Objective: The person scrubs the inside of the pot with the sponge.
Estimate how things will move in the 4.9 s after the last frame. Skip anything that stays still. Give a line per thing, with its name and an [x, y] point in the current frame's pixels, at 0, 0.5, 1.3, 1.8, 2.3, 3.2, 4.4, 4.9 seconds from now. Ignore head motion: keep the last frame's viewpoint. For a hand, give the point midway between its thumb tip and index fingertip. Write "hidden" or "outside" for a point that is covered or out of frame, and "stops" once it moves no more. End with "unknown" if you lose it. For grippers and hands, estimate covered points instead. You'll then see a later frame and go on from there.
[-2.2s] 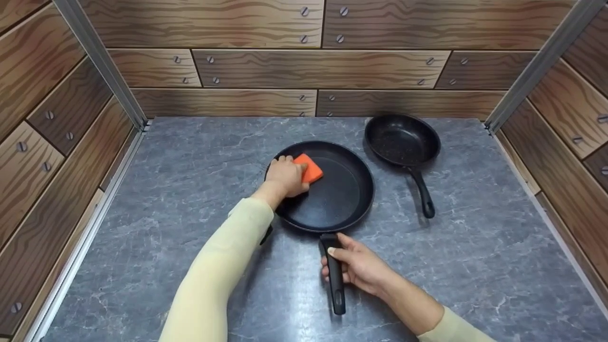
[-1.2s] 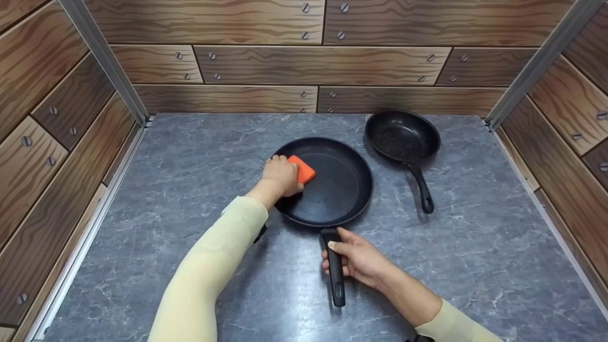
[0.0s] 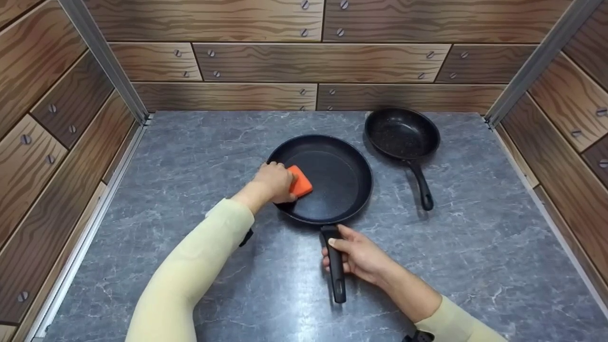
orange sponge: [296, 181] [297, 187] [301, 193] [304, 197] [309, 202] [321, 204] [334, 201] [338, 200]
left hand: [301, 197] [302, 203] [310, 206] [315, 208] [319, 212] [331, 215] [344, 212] [349, 210]

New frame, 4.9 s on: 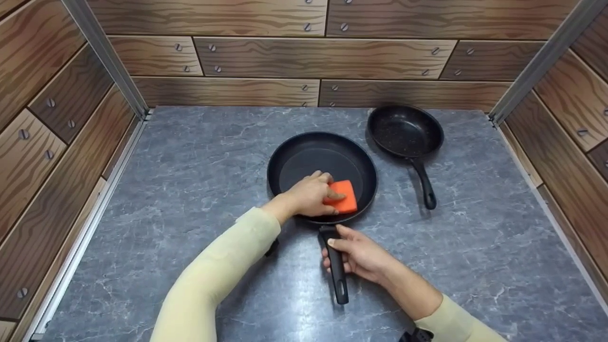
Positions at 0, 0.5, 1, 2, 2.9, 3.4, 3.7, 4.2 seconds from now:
orange sponge: [340, 198] [344, 194] [347, 189] [347, 173] [325, 158] [315, 157] [309, 159] [304, 163]
left hand: [350, 209] [354, 206] [358, 199] [357, 183] [338, 170] [328, 168] [322, 170] [317, 175]

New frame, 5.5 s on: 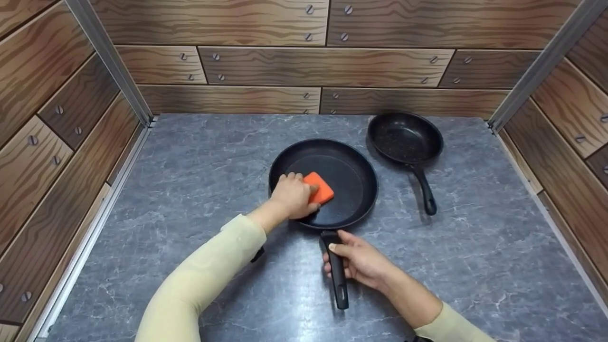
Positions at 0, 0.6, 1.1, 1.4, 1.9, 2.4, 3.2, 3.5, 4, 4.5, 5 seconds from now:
orange sponge: [316, 188] [328, 188] [332, 181] [330, 178] [324, 174] [317, 175] [311, 182] [301, 171] [254, 163] [227, 172] [214, 179]
left hand: [326, 203] [338, 201] [341, 195] [341, 191] [335, 188] [327, 189] [324, 192] [312, 182] [270, 173] [244, 179] [231, 185]

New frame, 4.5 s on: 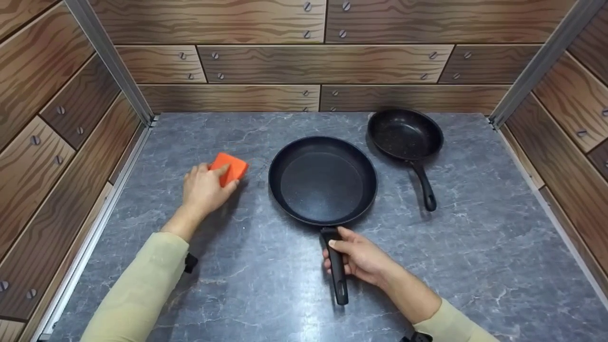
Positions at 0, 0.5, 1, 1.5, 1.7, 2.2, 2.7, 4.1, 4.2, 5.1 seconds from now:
orange sponge: [227, 170] [214, 177] [210, 183] stops
large black frying pan: [323, 181] [323, 182] [322, 182] [322, 181] [322, 181] [323, 181] [323, 181] [322, 181] [322, 181] [307, 170]
left hand: [244, 177] [232, 183] [228, 188] [229, 189] [229, 189] [230, 190] [233, 188] [300, 218] [302, 222] [285, 207]
right hand: [337, 237] [337, 238] [336, 238] [337, 238] [337, 238] [338, 238] [338, 237] [377, 217] [377, 219] [357, 212]

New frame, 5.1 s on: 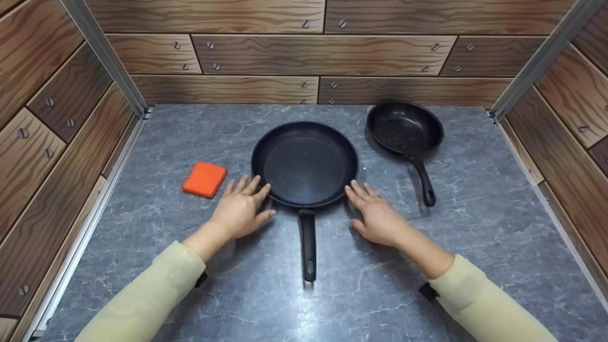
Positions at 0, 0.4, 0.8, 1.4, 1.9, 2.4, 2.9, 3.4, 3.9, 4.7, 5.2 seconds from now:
large black frying pan: [305, 164] [290, 155] [276, 146] [261, 140] [255, 137] stops
left hand: [282, 202] [270, 191] [256, 180] [241, 170] [235, 165] unknown
right hand: [355, 207] [338, 195] [322, 185] [306, 177] unknown

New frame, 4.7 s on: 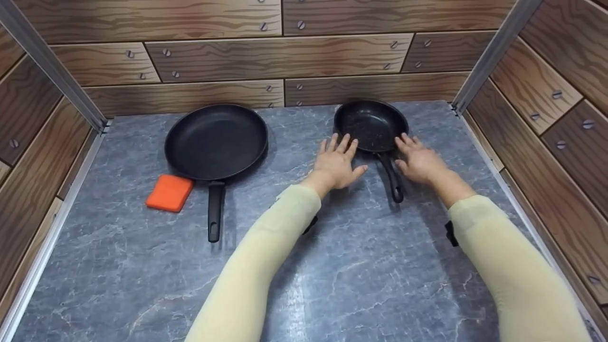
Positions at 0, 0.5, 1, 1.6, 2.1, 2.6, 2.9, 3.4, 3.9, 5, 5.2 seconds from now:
small black speckled frying pan: [371, 126] [371, 126] [364, 131] [345, 142] [329, 156] [316, 168] [311, 172] [305, 179] [301, 183] stops
right hand: [402, 155] [402, 157] [395, 162] [378, 174] [363, 189] [351, 201] [347, 208] [341, 215] [337, 220] [327, 231] [325, 231]

